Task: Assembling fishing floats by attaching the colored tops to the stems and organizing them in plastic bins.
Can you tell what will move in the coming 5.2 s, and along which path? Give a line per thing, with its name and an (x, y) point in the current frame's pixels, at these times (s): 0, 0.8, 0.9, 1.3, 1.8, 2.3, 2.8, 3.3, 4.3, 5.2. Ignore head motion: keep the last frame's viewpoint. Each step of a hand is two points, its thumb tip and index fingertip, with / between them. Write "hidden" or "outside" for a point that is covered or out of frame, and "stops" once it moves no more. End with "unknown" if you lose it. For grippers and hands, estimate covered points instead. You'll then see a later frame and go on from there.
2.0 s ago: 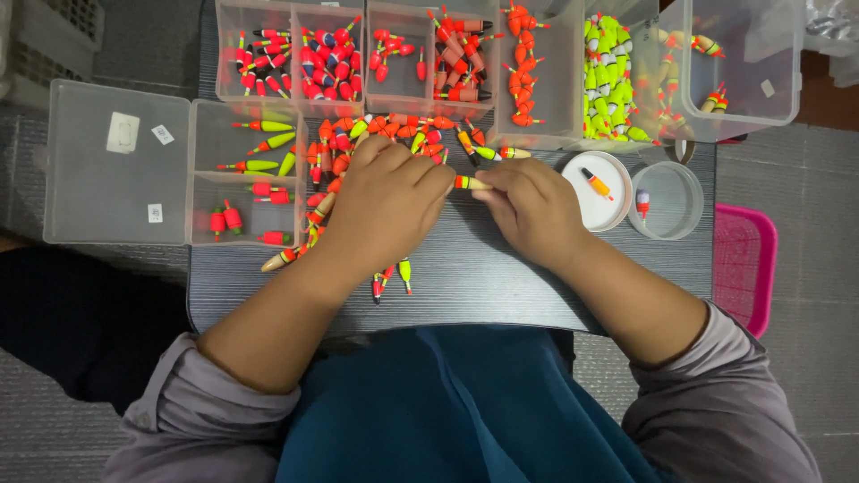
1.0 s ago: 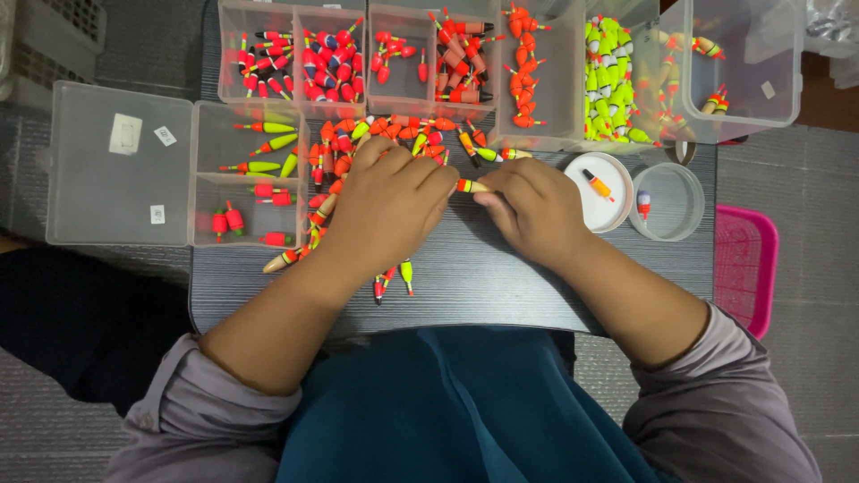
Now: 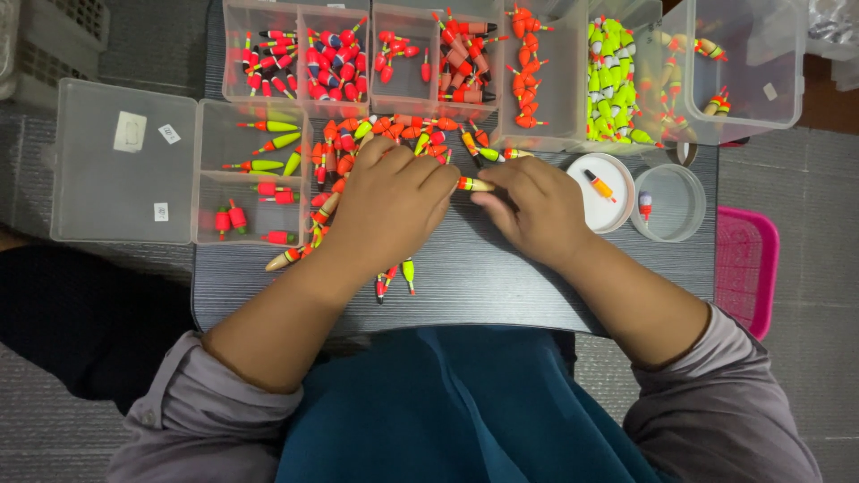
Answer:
tan wooden float with orange and yellow stripes: (475, 185) (473, 188) (475, 187) (476, 186) (479, 189) (478, 189) (480, 189) (523, 155) (609, 102) (610, 103)
left hand: (448, 179)/(450, 175) (453, 183)/(451, 175) (453, 183)/(454, 174) (454, 185)/(455, 174) (455, 188)/(456, 177) (455, 188)/(456, 179) (456, 189)/(457, 177) (450, 179)/(453, 156) (452, 194)/(450, 179) (460, 197)/(462, 180)
right hand: (476, 195)/(483, 172) (477, 194)/(485, 180) (479, 192)/(483, 178) (479, 191)/(485, 179) (481, 193)/(490, 181) (480, 194)/(488, 182) (476, 198)/(487, 174) (530, 161)/(542, 157) (474, 200)/(478, 185) (615, 101)/(620, 87)

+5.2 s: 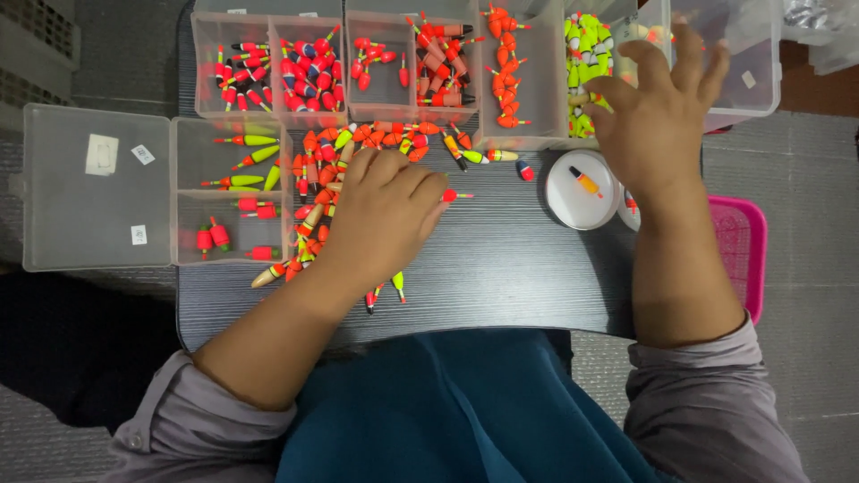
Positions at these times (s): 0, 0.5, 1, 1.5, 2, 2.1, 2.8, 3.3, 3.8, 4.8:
tan wooden float with orange and yellow stripes: (585, 99) (623, 94) (678, 85) stops
round red float with thin stem: (450, 196) (451, 191) (453, 194) (454, 199) (452, 200) (454, 200) (455, 199) (456, 199) (459, 200) (444, 173)
left hand: (443, 201)/(443, 183) (442, 198)/(446, 183) (454, 197)/(447, 179) (458, 202)/(447, 184) (457, 202)/(450, 184) (458, 204)/(455, 181) (458, 202)/(451, 181) (459, 202)/(454, 181) (456, 204)/(456, 183) (431, 186)/(436, 168)
right hand: (591, 97)/(595, 83) (668, 64)/(704, 25) (467, 206)/(463, 187) (467, 202)/(465, 198) (465, 203)/(460, 200) (465, 201)/(461, 199) (469, 198)/(460, 193) (469, 198)/(458, 192) (471, 199)/(459, 191) (470, 197)/(458, 181)

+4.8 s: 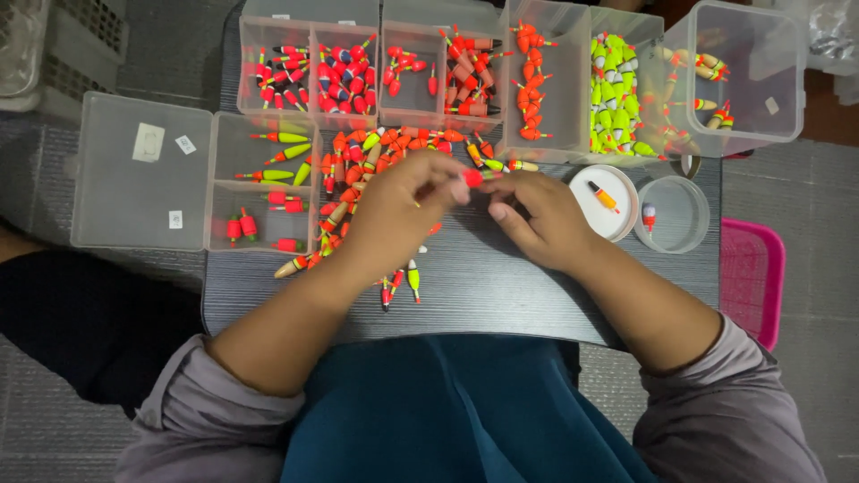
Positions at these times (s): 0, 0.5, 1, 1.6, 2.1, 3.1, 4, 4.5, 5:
red cylindrical float with green tip: hidden (454, 181) (459, 192) (474, 198) stops
left hand: (458, 191)/(463, 173) (351, 113)/(343, 82) (457, 198)/(459, 169) (458, 204)/(463, 193) stops
right hand: (495, 204)/(482, 188) (478, 206)/(469, 174) (456, 199)/(463, 184) (476, 201)/(480, 188) (478, 200)/(482, 184) (474, 206)/(480, 186) (474, 206)/(475, 189) (475, 204)/(476, 189) (472, 210)/(479, 181)

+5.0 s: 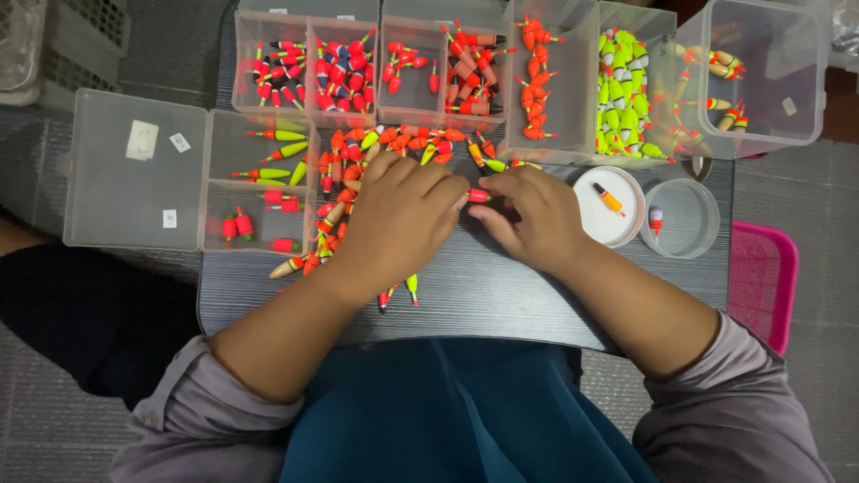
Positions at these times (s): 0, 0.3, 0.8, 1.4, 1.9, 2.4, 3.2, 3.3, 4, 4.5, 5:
red cylindrical float with green tip: (478, 196) (460, 198) (380, 211) (267, 230) stops
left hand: (463, 201)/(466, 184) (438, 195)/(450, 183) (243, 178)/(253, 132) (466, 220)/(464, 209) stops
right hand: (476, 208)/(483, 178) (470, 215)/(474, 192) (461, 219)/(448, 203) (483, 215)/(486, 214) (481, 216)/(484, 207) (482, 216)/(484, 197) (482, 220)/(489, 197) (482, 221)/(487, 200) stops

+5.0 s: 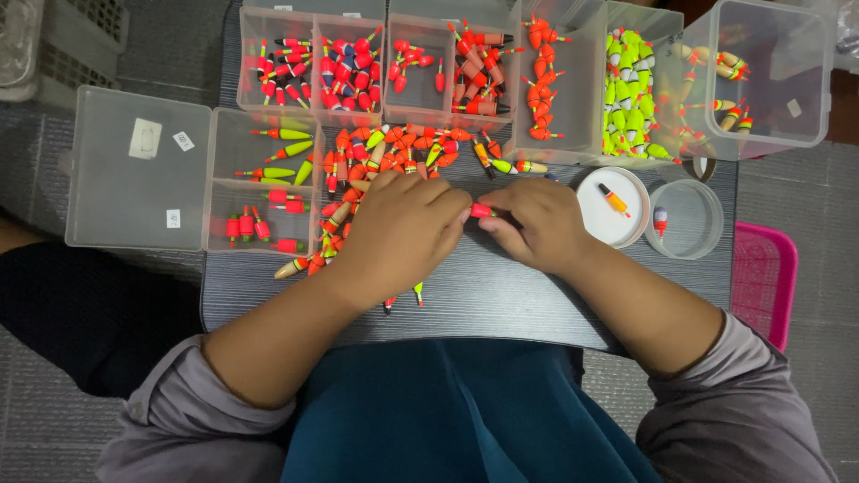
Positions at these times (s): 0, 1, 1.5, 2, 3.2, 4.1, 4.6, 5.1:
red cylindrical float with green tip: (482, 211) (480, 210) (482, 211) (480, 211) hidden (272, 232) stops
left hand: (463, 215)/(461, 209) (460, 215)/(459, 205) (463, 217)/(465, 205) (462, 217)/(463, 207) (256, 203)/(255, 214) (474, 194)/(469, 191) (471, 184)/(473, 176) (472, 186)/(476, 178)
right hand: (480, 218)/(478, 197) (475, 222)/(486, 200) (476, 221)/(480, 198) (478, 219)/(479, 200) (459, 259)/(433, 233) (482, 198)/(489, 192) (488, 190)/(492, 165) (488, 190)/(493, 169)

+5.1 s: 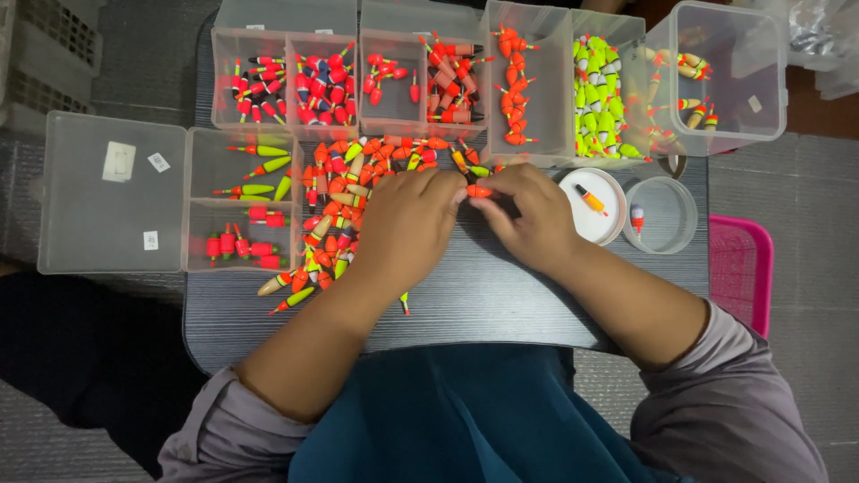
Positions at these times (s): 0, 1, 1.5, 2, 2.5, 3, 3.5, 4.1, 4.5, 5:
orange oval float: (478, 192) (481, 193) (483, 195) (515, 158) (519, 145) stops
neon yellow float with white end: (481, 172) (481, 172) (481, 172) (481, 172) (478, 178) (476, 189) (486, 193) stops
left hand: (460, 195)/(464, 187) (465, 196)/(467, 185) (467, 198)/(467, 190) (462, 187)/(462, 163) (459, 189)/(465, 172) (461, 194)/(459, 188) (468, 199)/(468, 195) stops
right hand: (475, 197)/(479, 178) (475, 205)/(485, 173) (478, 203)/(486, 184) (508, 168)/(520, 150) (480, 185)/(489, 174) (479, 189)/(482, 176) (480, 199)/(487, 175) (477, 212)/(491, 181) (488, 204)/(490, 191) (485, 202)/(489, 184)

